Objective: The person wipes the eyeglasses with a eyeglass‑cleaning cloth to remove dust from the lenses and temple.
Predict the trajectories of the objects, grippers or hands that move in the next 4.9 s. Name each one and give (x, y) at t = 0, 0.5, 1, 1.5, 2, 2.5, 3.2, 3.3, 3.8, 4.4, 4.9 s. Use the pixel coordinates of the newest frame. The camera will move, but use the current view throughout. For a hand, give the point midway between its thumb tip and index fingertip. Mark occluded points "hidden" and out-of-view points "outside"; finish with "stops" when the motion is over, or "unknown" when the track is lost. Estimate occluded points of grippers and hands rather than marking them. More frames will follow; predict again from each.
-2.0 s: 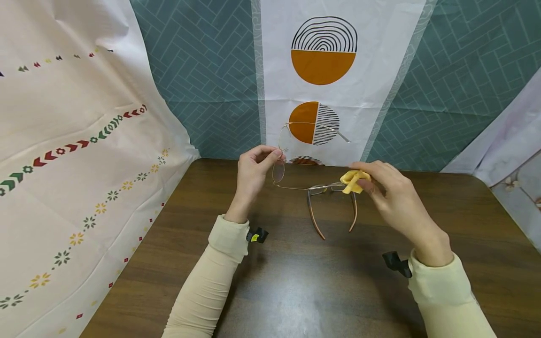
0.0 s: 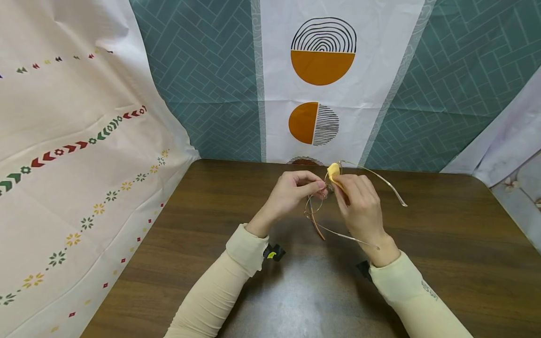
yellow cleaning cloth: (335, 174) (333, 177) (330, 182) (337, 182) (338, 179) (330, 186) (342, 182) (344, 180) (341, 172) (335, 188) (339, 172)
right hand: (334, 181) (332, 176) (328, 181) (336, 177) (336, 175) (327, 184) (340, 176) (344, 174) (339, 175) (333, 181) (341, 176)

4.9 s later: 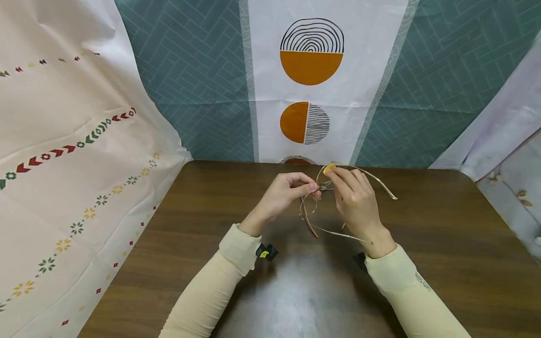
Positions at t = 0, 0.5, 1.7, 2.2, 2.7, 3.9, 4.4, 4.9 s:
round gold wire-frame eyeglasses: (314, 190) (310, 190) (306, 190) (306, 188) (303, 181) (309, 180) stops
yellow cleaning cloth: (330, 171) (325, 178) (317, 173) (320, 185) (330, 196) (307, 208) (317, 198) (306, 191)
left hand: (316, 189) (309, 191) (307, 189) (305, 188) (303, 178) (308, 177) stops
right hand: (331, 174) (326, 183) (316, 178) (316, 188) (325, 188) (301, 208) (313, 194) (303, 195)

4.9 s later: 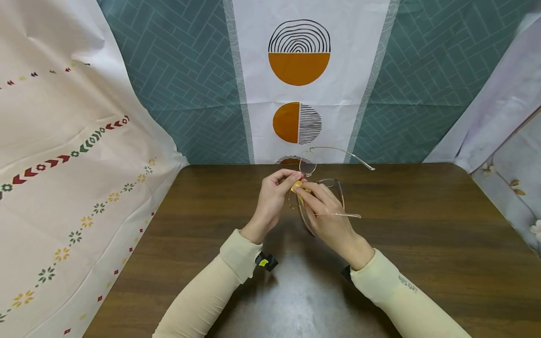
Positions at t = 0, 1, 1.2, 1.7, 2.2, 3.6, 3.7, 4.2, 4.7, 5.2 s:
round gold wire-frame eyeglasses: (301, 178) (298, 177) (296, 176) (302, 179) (299, 178) (290, 179) (289, 179) (281, 174) (265, 172) (257, 175)
yellow cleaning cloth: (298, 190) (300, 213) (309, 213) (297, 191) (292, 200) (317, 197) (318, 198) (318, 202) (328, 194) (333, 191)
left hand: (299, 175) (296, 174) (294, 173) (299, 175) (297, 176) (288, 176) (287, 177) (279, 173) (263, 173) (255, 177)
right hand: (296, 194) (294, 210) (302, 202) (296, 194) (289, 203) (314, 190) (315, 190) (314, 196) (326, 186) (330, 184)

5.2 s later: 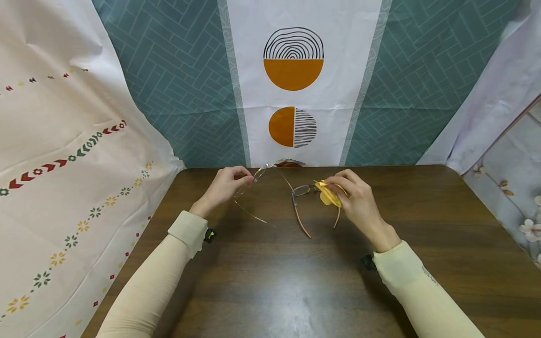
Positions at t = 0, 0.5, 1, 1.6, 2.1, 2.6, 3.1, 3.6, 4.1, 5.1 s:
yellow cleaning cloth: (328, 193) (332, 193) (328, 193) (329, 189) (329, 190) (331, 191) (334, 188) (336, 188) (335, 185) (335, 181)
left hand: (251, 180) (248, 186) (247, 188) (248, 187) (247, 187) (248, 188) (249, 189) (249, 183) (273, 179) (293, 198)
right hand: (325, 186) (330, 183) (332, 187) (329, 192) (333, 186) (333, 190) (336, 188) (338, 186) (337, 182) (336, 177)

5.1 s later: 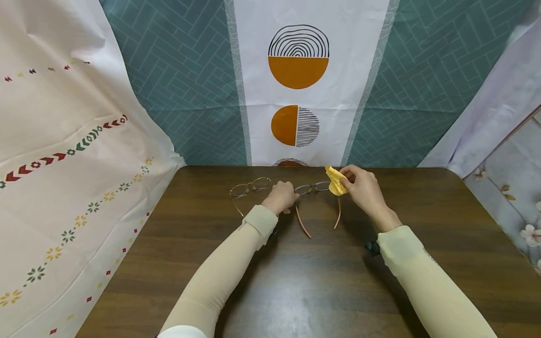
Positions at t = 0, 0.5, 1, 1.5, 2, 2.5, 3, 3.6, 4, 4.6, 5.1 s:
gray eyeglasses with orange temples: (313, 187) (314, 184) (324, 188) (327, 187) (329, 188) (325, 187) (320, 186) (321, 185) (321, 184) (323, 187) (319, 184)
yellow cleaning cloth: (336, 181) (337, 181) (339, 177) (340, 176) (342, 173) (340, 171) (333, 172) (326, 172) (323, 171) (324, 168) (323, 166)
left hand: (293, 198) (294, 188) (306, 181) (313, 180) (320, 181) (324, 180) (319, 177) (315, 167) (312, 167) (308, 161) (306, 155)
right hand: (338, 177) (339, 176) (341, 173) (342, 171) (344, 169) (341, 167) (334, 168) (328, 168) (321, 170) (317, 166) (317, 164)

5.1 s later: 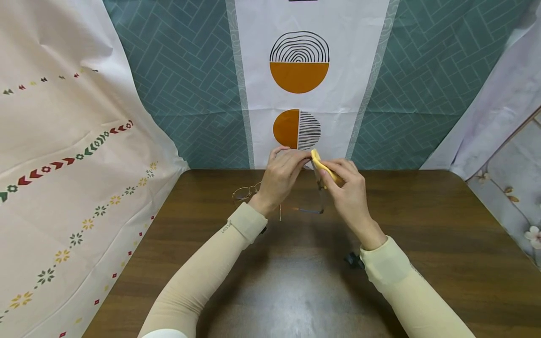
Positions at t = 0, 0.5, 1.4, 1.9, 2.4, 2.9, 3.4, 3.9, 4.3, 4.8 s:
gray eyeglasses with orange temples: (320, 186) (317, 188) (308, 191) (303, 190) (302, 189) (304, 194) stops
yellow cleaning cloth: (325, 169) (320, 167) (305, 170) (300, 179) (319, 178) (316, 166) (302, 171) (300, 177) (300, 181) (326, 176)
left hand: (307, 158) (304, 157) (294, 161) (292, 160) (290, 159) (292, 165) (293, 168) (288, 166) (286, 164) (291, 166)
right hand: (318, 167) (314, 167) (303, 176) (299, 188) (314, 175) (313, 165) (303, 178) (300, 186) (300, 191) (321, 175)

